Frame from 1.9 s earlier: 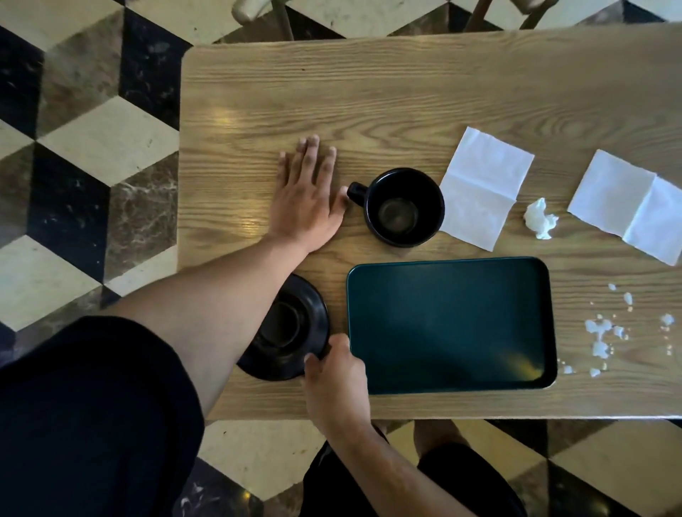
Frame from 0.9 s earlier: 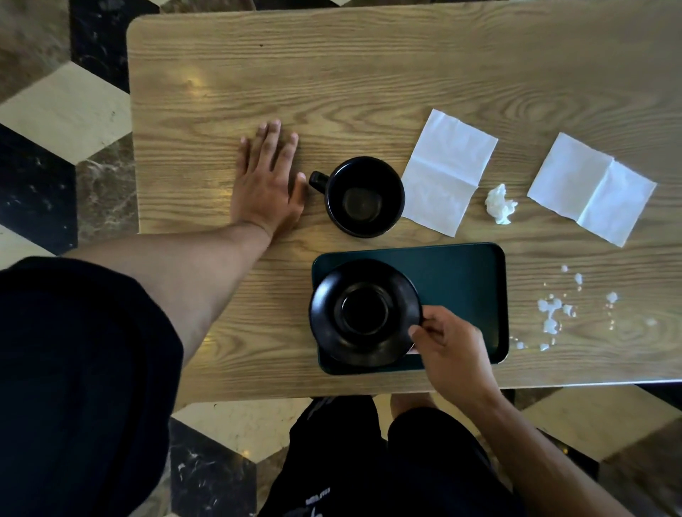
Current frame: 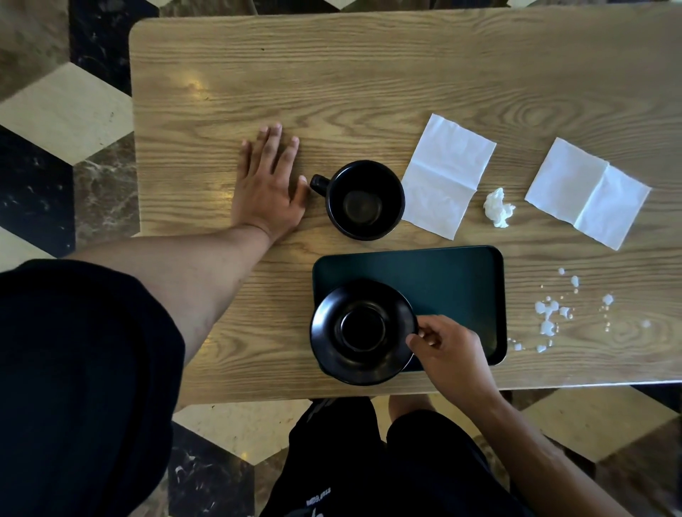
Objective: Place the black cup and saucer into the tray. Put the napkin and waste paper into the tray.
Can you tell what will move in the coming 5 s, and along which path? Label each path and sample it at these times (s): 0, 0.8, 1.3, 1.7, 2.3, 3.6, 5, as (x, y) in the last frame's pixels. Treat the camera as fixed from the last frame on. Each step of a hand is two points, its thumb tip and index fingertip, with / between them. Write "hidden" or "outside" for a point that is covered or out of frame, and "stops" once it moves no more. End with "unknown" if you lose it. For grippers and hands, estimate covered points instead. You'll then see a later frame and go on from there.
black cup: (364, 199) (364, 199) (364, 199) (364, 200) (389, 208) (443, 283) (438, 278)
left hand: (302, 176)/(288, 139) (299, 178)/(287, 139) (298, 179)/(286, 139) (298, 179)/(286, 139) (300, 180)/(287, 140) (287, 244)/(271, 212) (292, 290)/(272, 255)
right hand: (412, 338)/(412, 344) (453, 253)/(446, 252) (455, 177)/(454, 161) (401, 175)/(388, 184) (427, 204)/(433, 226) (471, 263)/(456, 274) (459, 179)/(457, 177)

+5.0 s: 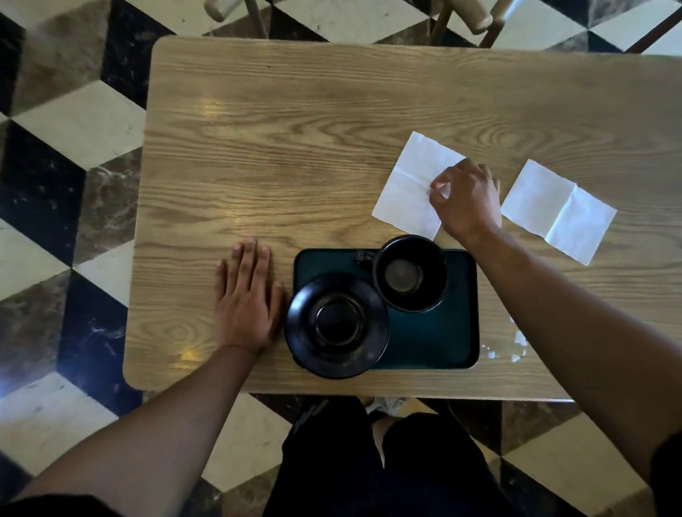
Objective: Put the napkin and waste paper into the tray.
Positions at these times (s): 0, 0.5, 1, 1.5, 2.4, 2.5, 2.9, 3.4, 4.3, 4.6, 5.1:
white paper napkin: (416, 185) (458, 177) (475, 370) (434, 335) (439, 338) stops
white paper napkin: (559, 211) (559, 211) (559, 211) (559, 211) (559, 211) (559, 211) (559, 211) (557, 203) (530, 304) (465, 355) (457, 352)
right hand: (438, 189)/(437, 188) (489, 199)/(491, 194) (480, 347)/(485, 335) (443, 316)/(449, 291) (453, 344)/(467, 321) (470, 331)/(477, 314) (555, 221)/(566, 225) (560, 228)/(553, 240) (541, 296)/(554, 278) (465, 341)/(485, 298) (466, 335)/(466, 320)

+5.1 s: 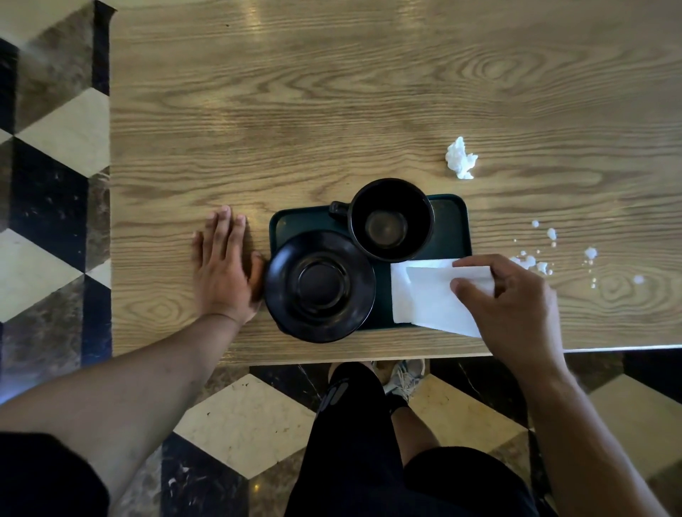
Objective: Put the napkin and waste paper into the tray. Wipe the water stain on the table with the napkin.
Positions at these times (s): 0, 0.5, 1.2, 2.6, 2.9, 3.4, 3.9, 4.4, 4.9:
white paper napkin: (448, 300) (430, 286) (429, 288) (429, 288) (429, 288) (429, 288) (429, 288) (422, 289) (509, 281)
crumpled white paper wad: (460, 159) (460, 159) (460, 159) (458, 192) (442, 239) (443, 231) stops
left hand: (251, 252)/(234, 218) (252, 252)/(233, 217) (251, 251)/(233, 217) (252, 252)/(233, 218) (252, 251)/(234, 217) (252, 251)/(233, 216) (251, 251)/(232, 217) (252, 252)/(234, 218) (238, 225)/(234, 219)
right hand: (457, 282)/(455, 265) (437, 266)/(453, 237) (461, 289)/(465, 256) (455, 205)/(458, 186) (443, 248)/(440, 230) (467, 254)/(466, 228) (460, 269)/(458, 250) (462, 284)/(468, 281) (541, 288)/(551, 270)

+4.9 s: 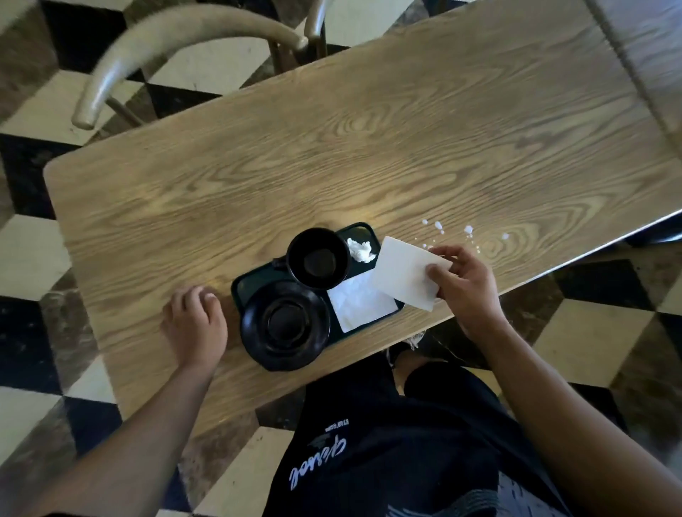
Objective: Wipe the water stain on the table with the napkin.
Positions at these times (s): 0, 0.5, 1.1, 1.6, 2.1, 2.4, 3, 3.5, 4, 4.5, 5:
white paper napkin: (409, 273) (479, 229) (524, 192) (522, 197) (477, 241) (506, 224) (467, 231) (481, 204) (443, 215) (422, 234) (453, 237)
left hand: (206, 300)/(201, 295) (317, 167)/(310, 165) (404, 172)/(398, 144) stops
right hand: (430, 270)/(429, 257) (501, 227)/(507, 211) (541, 197)/(548, 185) (530, 194)/(531, 191) (490, 237)/(491, 230) (524, 222)/(522, 219) (470, 222)/(468, 222) (489, 204)/(484, 195) (450, 211)/(442, 206) (436, 222)/(428, 219) (463, 231)/(456, 227)

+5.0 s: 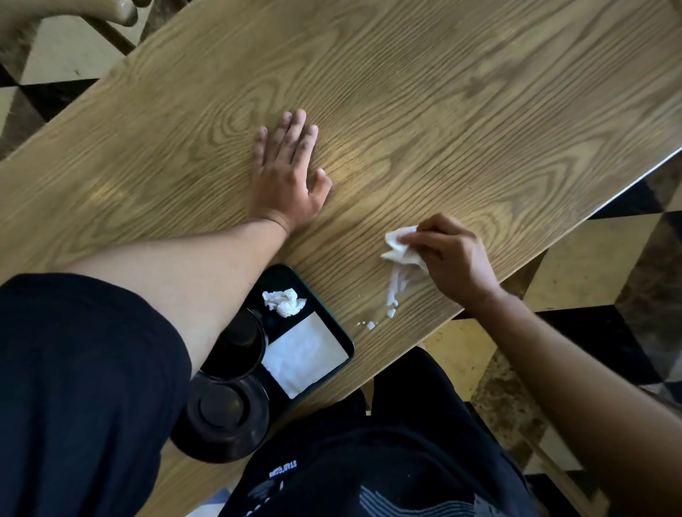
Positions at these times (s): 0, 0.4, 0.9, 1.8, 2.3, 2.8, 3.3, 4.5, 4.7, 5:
white paper napkin: (403, 247) (399, 259) (421, 279) (401, 264) (446, 260) (399, 293) (396, 302) (447, 202) (353, 310) (435, 188)
right hand: (412, 241)/(404, 235) (413, 254)/(404, 246) (431, 281)/(427, 270) (408, 268)/(402, 262) (464, 256)/(458, 256) (413, 287)/(412, 288) (402, 316)/(402, 303) (433, 234)/(424, 229) (378, 294)/(364, 301) (439, 202)/(432, 200)

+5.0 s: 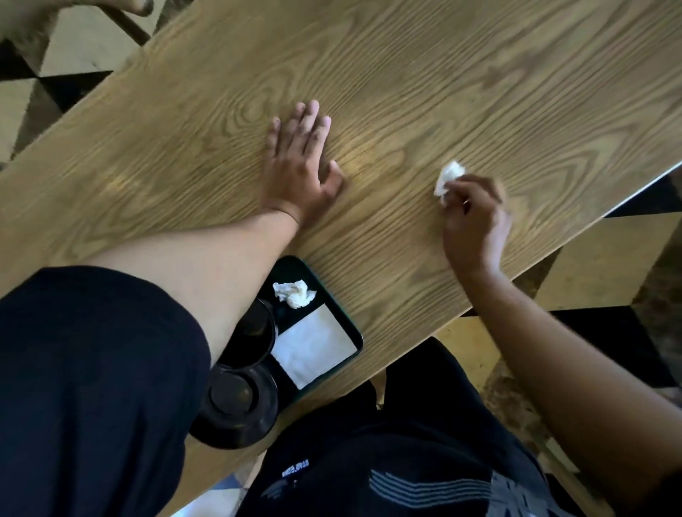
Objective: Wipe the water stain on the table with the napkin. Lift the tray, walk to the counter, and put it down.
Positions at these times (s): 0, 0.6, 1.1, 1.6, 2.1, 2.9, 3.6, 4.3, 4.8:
black cup: (252, 335) (252, 335) (252, 335) (252, 335) (252, 335) (252, 335) (252, 335) (238, 327) (240, 326)
white paper napkin: (449, 181) (392, 285) (326, 259) (275, 282) (290, 281) stops
left hand: (329, 161)/(318, 117) (331, 161)/(321, 119) (245, 203)/(244, 168) (197, 224)/(194, 192) (157, 273)/(145, 245) (227, 462)/(214, 445) (220, 446)/(222, 438) (185, 395)/(202, 391) (187, 393)/(201, 389)
right hand: (453, 196)/(446, 193) (408, 288)/(398, 288) (337, 265)/(328, 263) (295, 279)/(279, 287) (325, 275)/(310, 266) (395, 350)/(378, 327) (368, 343)/(365, 334) (336, 280)/(332, 300) (329, 281)/(323, 300)

